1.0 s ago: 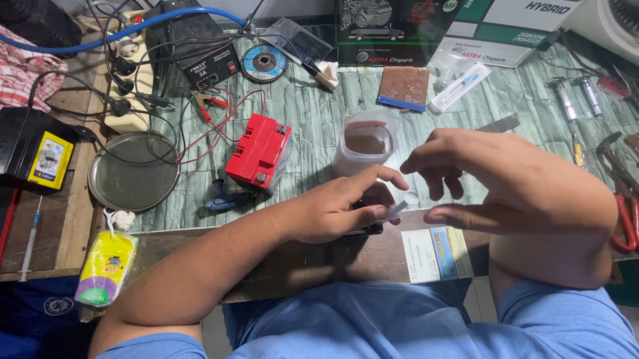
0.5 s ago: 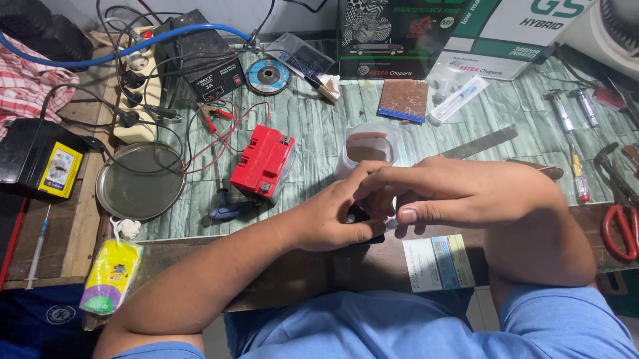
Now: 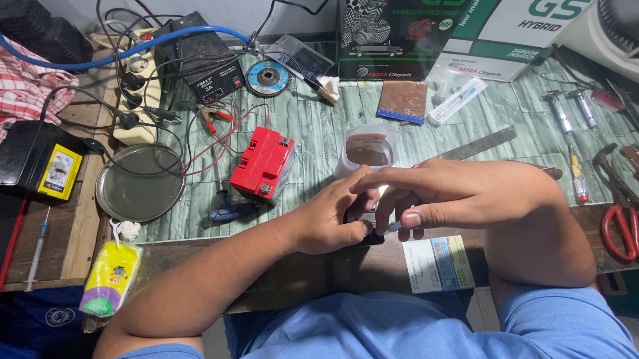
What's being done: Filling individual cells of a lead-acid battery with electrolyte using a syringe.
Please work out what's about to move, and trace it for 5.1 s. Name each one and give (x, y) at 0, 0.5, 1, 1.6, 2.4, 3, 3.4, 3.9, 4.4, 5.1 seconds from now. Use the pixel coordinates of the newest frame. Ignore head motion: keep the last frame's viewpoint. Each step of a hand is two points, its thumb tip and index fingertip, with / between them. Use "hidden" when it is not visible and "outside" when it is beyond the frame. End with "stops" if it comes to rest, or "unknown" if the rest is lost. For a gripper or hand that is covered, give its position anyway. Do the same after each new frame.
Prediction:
clear syringe with blue tip: (396, 225) (459, 191) (439, 120) (423, 127) (415, 125) (415, 123) (438, 140) (431, 212) (391, 229) (383, 231)
left hand: (366, 230)/(391, 186) (362, 216)/(353, 208) (359, 223)/(349, 215) (360, 227)/(350, 217) stops
right hand: (409, 219)/(350, 183) (539, 156)/(434, 150) (520, 88)/(429, 71) (471, 112)/(421, 77) (445, 110)/(430, 78) (453, 108)/(438, 88) (491, 150)/(483, 138) (463, 222)/(455, 212) (419, 237)/(402, 231) (402, 238)/(392, 231)

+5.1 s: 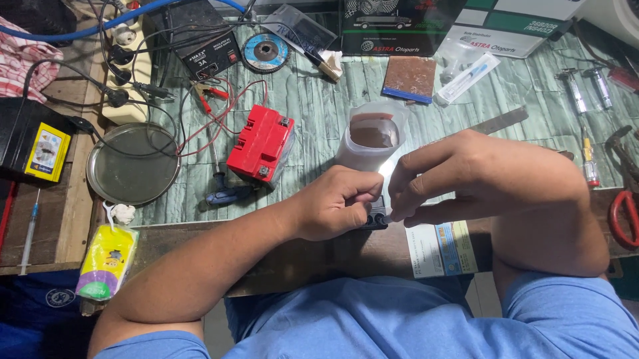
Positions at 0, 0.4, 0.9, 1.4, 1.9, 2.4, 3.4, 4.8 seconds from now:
clear syringe with blue tip: (389, 217) (385, 217) (388, 215) (394, 209) (390, 206) stops
left hand: (368, 212)/(353, 206) (366, 211)/(372, 211) (377, 217)/(384, 210) (389, 221)/(393, 210) (393, 220)/(396, 210) (391, 218)/(396, 203) (389, 218)/(397, 204) (391, 222)/(388, 212)
right hand: (409, 225)/(399, 217) (402, 227)/(387, 221) (395, 227)/(380, 215) (404, 223)/(395, 211) (403, 215)/(393, 208) (401, 216)/(398, 207) (398, 212)/(390, 200) (405, 212)/(406, 201)

